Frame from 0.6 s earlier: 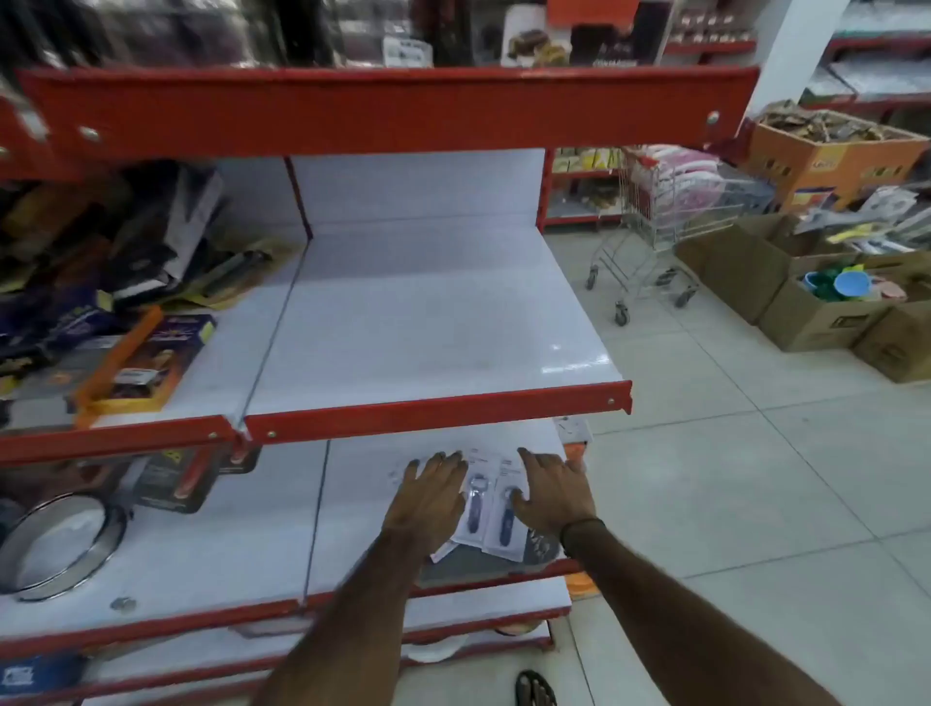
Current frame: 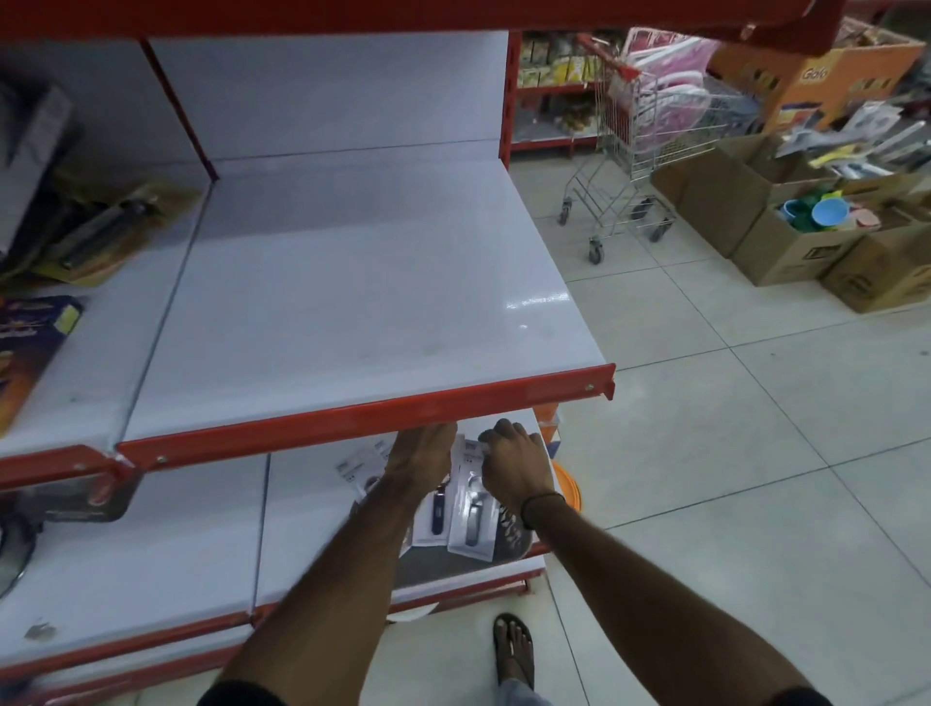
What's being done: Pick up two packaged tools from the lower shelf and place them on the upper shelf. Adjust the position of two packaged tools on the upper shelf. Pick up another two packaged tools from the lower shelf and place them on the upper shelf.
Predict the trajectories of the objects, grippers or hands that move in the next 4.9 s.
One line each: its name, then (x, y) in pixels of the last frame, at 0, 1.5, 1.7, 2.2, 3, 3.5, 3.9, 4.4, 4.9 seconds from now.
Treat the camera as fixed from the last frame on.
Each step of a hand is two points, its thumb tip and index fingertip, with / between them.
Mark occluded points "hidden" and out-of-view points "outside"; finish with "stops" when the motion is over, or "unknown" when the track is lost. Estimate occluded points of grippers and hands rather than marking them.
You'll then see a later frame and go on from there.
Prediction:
packaged dark-handled bottle opener: (438, 505) (271, 354) (277, 356) (279, 368) (269, 364) stops
packaged dark-handled bottle opener: (474, 509) (347, 341) (350, 343) (336, 364) (337, 349) stops
packaged white-handled bottle opener: hidden (369, 520) (369, 520) (369, 520) (369, 520) (384, 527) (376, 561) (374, 317) (413, 343)
packaged white-handled bottle opener: hidden (394, 509) (394, 509) (394, 509) (394, 509) (416, 512) (449, 570) (482, 302) (490, 327)
left hand: (450, 437)/(452, 423) (233, 275)/(258, 266) (248, 300)/(271, 273) (240, 376)/(247, 346) (381, 490)/(353, 449) (378, 490)/(365, 460) (376, 498)/(387, 459) (335, 219)/(363, 201) (398, 299)/(413, 276)
right hand: (488, 459)/(483, 439) (336, 267)/(327, 261) (338, 286)/(328, 274) (323, 361)/(315, 348) (392, 473)/(376, 431) (428, 465)/(415, 446) (482, 455)/(455, 432) (503, 217)/(470, 184) (483, 277)/(460, 257)

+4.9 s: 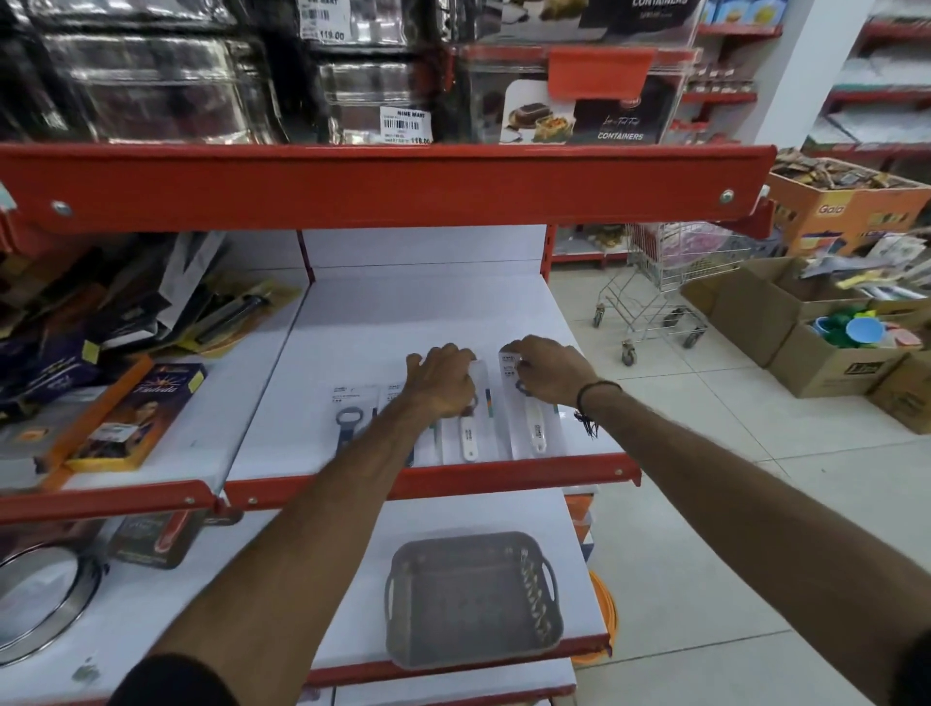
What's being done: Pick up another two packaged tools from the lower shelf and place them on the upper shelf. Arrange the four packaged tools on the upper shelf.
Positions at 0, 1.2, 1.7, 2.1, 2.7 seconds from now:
packaged dark-handled bottle opener: (348, 426) (297, 454) (315, 455) stops
packaged dark-handled bottle opener: (399, 399) (399, 428) (399, 429) (399, 426) (401, 447)
packaged white-handled bottle opener: (532, 410) hidden (532, 432) (532, 432) (520, 419)
left hand: (456, 383)/(468, 365) (354, 455)/(359, 394) (406, 460)/(406, 413) (408, 453)/(405, 407) (456, 455)/(453, 411)
right hand: (527, 369)/(508, 352) (426, 449)/(415, 385) (471, 453)/(457, 399) (469, 453)/(453, 391) (523, 442)/(509, 391)

